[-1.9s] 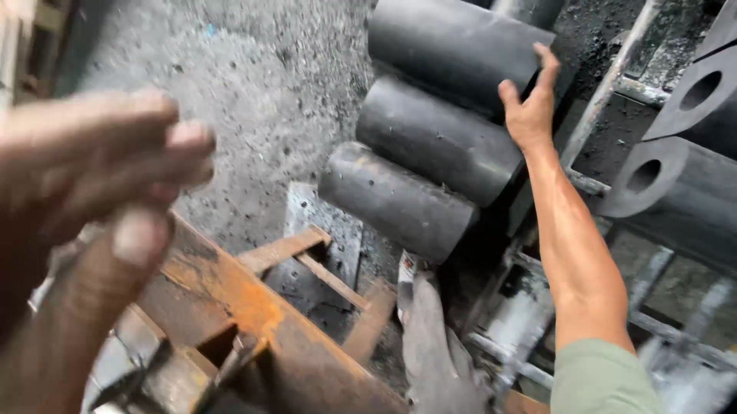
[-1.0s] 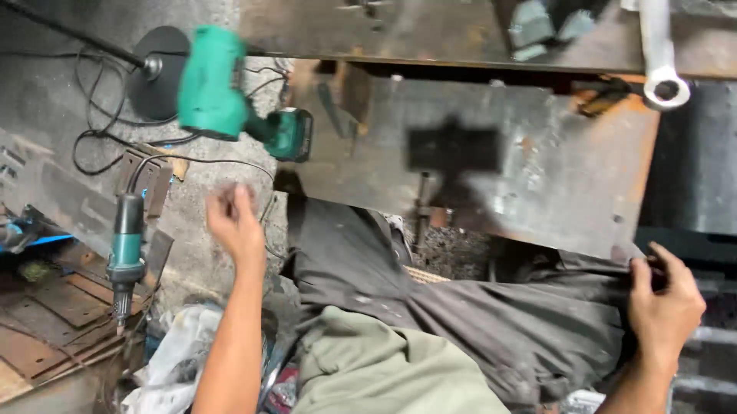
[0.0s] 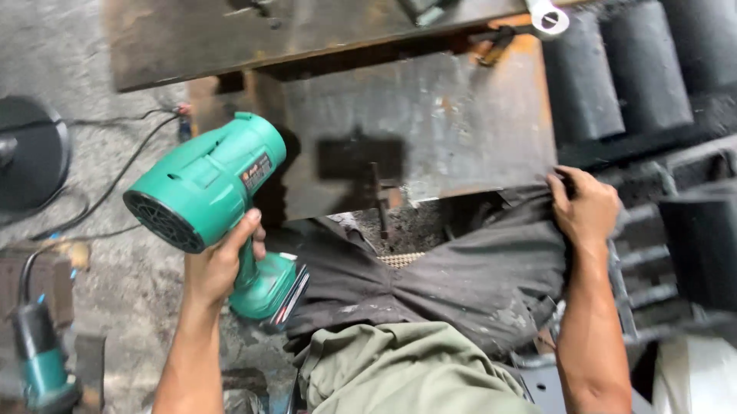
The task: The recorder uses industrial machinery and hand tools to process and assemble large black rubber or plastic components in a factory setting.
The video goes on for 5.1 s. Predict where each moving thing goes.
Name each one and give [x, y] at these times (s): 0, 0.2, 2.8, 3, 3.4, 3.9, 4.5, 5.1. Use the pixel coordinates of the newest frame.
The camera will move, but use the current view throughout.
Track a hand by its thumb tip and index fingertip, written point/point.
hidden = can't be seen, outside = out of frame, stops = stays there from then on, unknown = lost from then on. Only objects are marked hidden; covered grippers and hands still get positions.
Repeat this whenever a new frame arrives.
green cordless blower: [219, 207] [269, 228] hidden hidden hidden hidden [140, 177] [140, 177]
black hollow rubber block: [702, 253] [702, 253] [693, 234] [654, 231] [658, 238] [719, 295] [600, 271] [615, 271]
dark steel clamp bolt: [379, 205] [379, 205] hidden hidden hidden [445, 174] [477, 174] [468, 180]
left hand: [255, 218]/[255, 223] [292, 244]/[286, 245] unknown
right hand: [552, 177]/[562, 173] [550, 178]/[560, 168] [727, 274]/[714, 292] [627, 262]/[629, 277] [681, 288]/[655, 269] [683, 290]/[725, 308] [675, 310]/[662, 321] [580, 224]/[596, 207]

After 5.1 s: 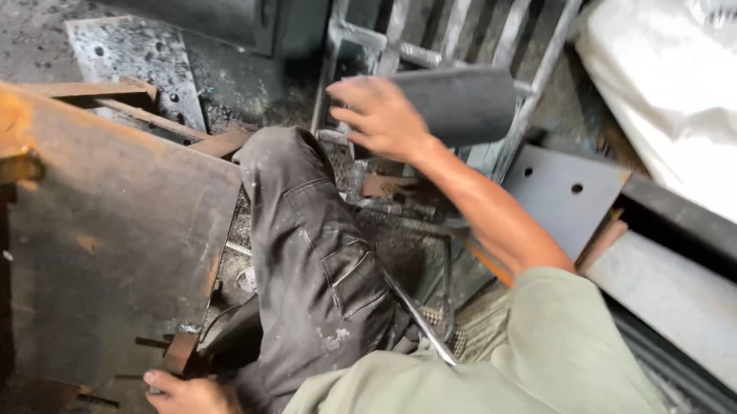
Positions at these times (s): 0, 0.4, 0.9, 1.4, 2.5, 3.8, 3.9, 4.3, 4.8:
black hollow rubber block: [438, 107] [427, 106] [430, 107] [429, 94] [429, 94] [435, 103] [438, 107] [417, 125] outside
dark steel clamp bolt: [150, 383] [155, 387] [151, 383] [151, 370] [153, 379] [148, 380] [145, 382] [173, 386] [173, 386]
left hand: [150, 369]/[170, 366] [150, 376]/[165, 373] [147, 375]/[158, 370] [149, 369]/[165, 366] [147, 371]/[157, 360] [155, 373]/[173, 364] [153, 375]/[171, 365] [177, 404]/[132, 402] outside/[132, 403]
right hand: [353, 129]/[340, 101] [383, 58]/[401, 64] [505, 69]/[505, 76] [371, 148]/[337, 135] [548, 155]/[554, 148] [495, 62]/[494, 74] [499, 70]/[496, 80] [475, 104]/[546, 77] unknown

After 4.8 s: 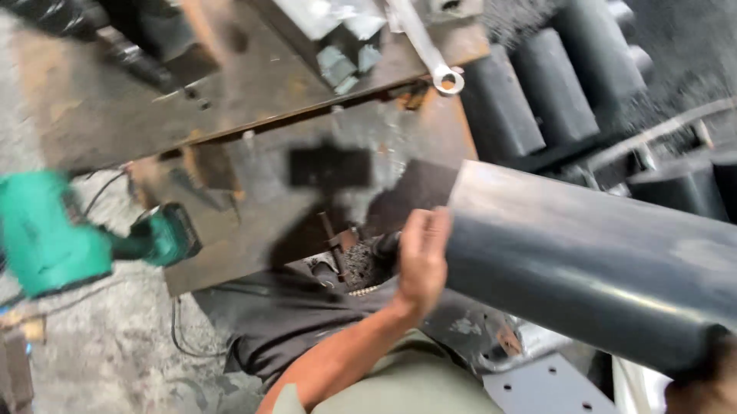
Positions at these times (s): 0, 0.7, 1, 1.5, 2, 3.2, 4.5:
black hollow rubber block: [587, 265] [325, 165] [304, 172] [302, 166] [299, 160] [286, 145] [286, 145]
welded square steel tube spacer: [328, 37] [328, 37] [328, 37] [328, 37] [328, 37] [328, 37] [287, 211]
left hand: [445, 218]/[447, 233] [218, 214]/[244, 207] [195, 219]/[220, 215] [223, 231]/[230, 229] [247, 211]/[263, 208] [335, 262]/[350, 262] [338, 266]/[345, 264]

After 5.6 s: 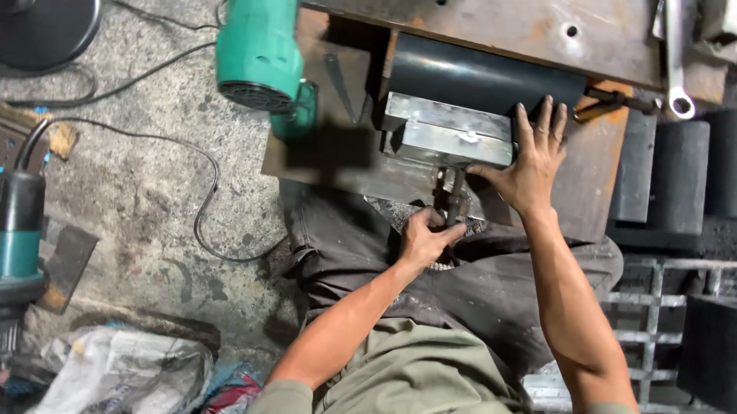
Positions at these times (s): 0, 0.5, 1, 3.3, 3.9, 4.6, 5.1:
welded square steel tube spacer: [449, 132] [478, 135] [478, 135] [501, 145] [492, 146] [495, 147] [499, 141]
dark steel clamp bolt: [455, 198] [460, 218] [452, 224] [421, 231] [452, 220] [439, 211] [447, 220]
left hand: [458, 228]/[448, 230] [441, 227]/[455, 227] [414, 169]/[404, 159] [512, 113]/[499, 90] [502, 111]/[492, 90] [509, 115]/[500, 92] [511, 113]/[500, 91]
right hand: [471, 168]/[525, 109] [524, 199]/[526, 192] [447, 234]/[449, 226] [430, 240]/[410, 235] [457, 237]/[432, 241] [437, 230]/[422, 251] [428, 223]/[431, 227]

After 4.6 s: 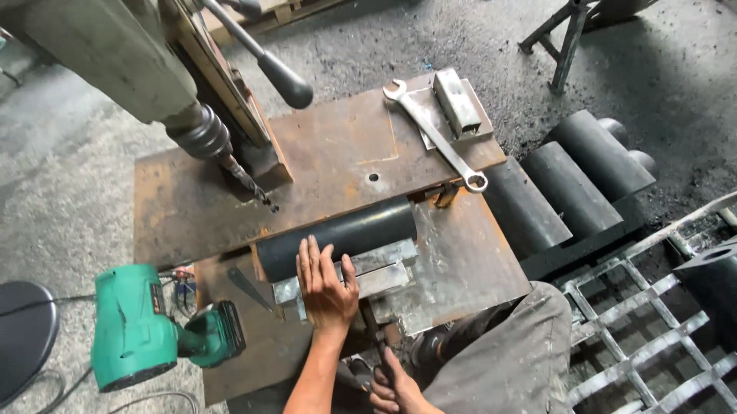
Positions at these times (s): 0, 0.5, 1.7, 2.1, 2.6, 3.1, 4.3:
silver combination wrench: [435, 135] [435, 135] [395, 127] stops
steel plate with welded square tube: [453, 108] [453, 108] [453, 108] [443, 113] [530, 198] [438, 238] [417, 219]
dark steel clamp bolt: [443, 189] [443, 189] [443, 189] [443, 189] [443, 189] [443, 189] [472, 174]
right hand: [386, 355]/[386, 383] [364, 361]/[375, 358] [397, 179]/[423, 167] [439, 120]/[477, 97] [530, 204]/[522, 197] [450, 255]/[451, 247] [479, 178]/[476, 177]

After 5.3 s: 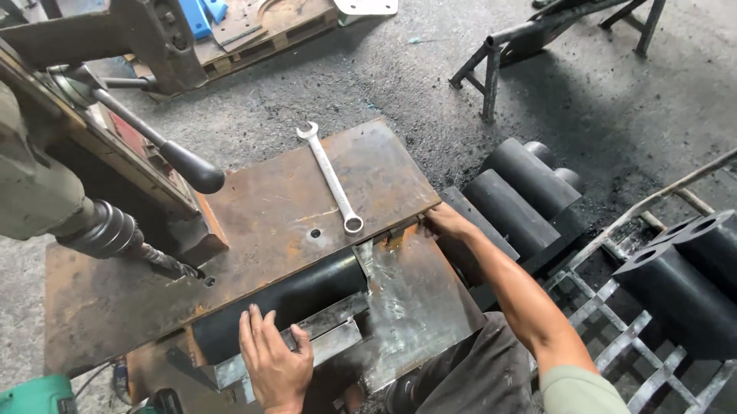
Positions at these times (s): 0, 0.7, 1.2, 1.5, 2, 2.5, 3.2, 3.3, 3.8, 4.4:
welded square steel tube spacer: [309, 343] [306, 344] [306, 341] [309, 342] [309, 341] [306, 342] [308, 340] [307, 336] [290, 348] [290, 348]
silver combination wrench: [330, 178] [330, 178] [330, 178] [330, 178] [330, 178] [330, 178] [368, 193] [400, 213] [478, 268] [448, 252]
steel plate with welded square tube: [366, 262] [366, 262] [366, 262] [366, 262] [366, 262] [366, 262] [366, 262] [366, 262] [374, 278] [372, 277]
dark steel clamp bolt: [409, 224] [405, 227] [403, 225] [406, 227] [406, 225] [409, 229] [393, 225] [393, 225] [393, 225] [389, 234]
left hand: [292, 326]/[269, 312] [290, 324]/[266, 311] [290, 328]/[266, 314] [291, 327]/[268, 313] [289, 326]/[267, 313] [288, 326]/[266, 312] [287, 327]/[266, 313] [288, 325]/[267, 312] [381, 272]/[357, 239] [381, 275]/[376, 253]
right hand: [420, 207]/[420, 219] [419, 213]/[423, 224] [419, 211]/[421, 225] [418, 215]/[425, 230] [413, 206]/[414, 217] [436, 212]/[431, 213] [394, 236]/[404, 215] [433, 262]/[445, 246] [492, 295]/[496, 289] [461, 270]/[462, 267]

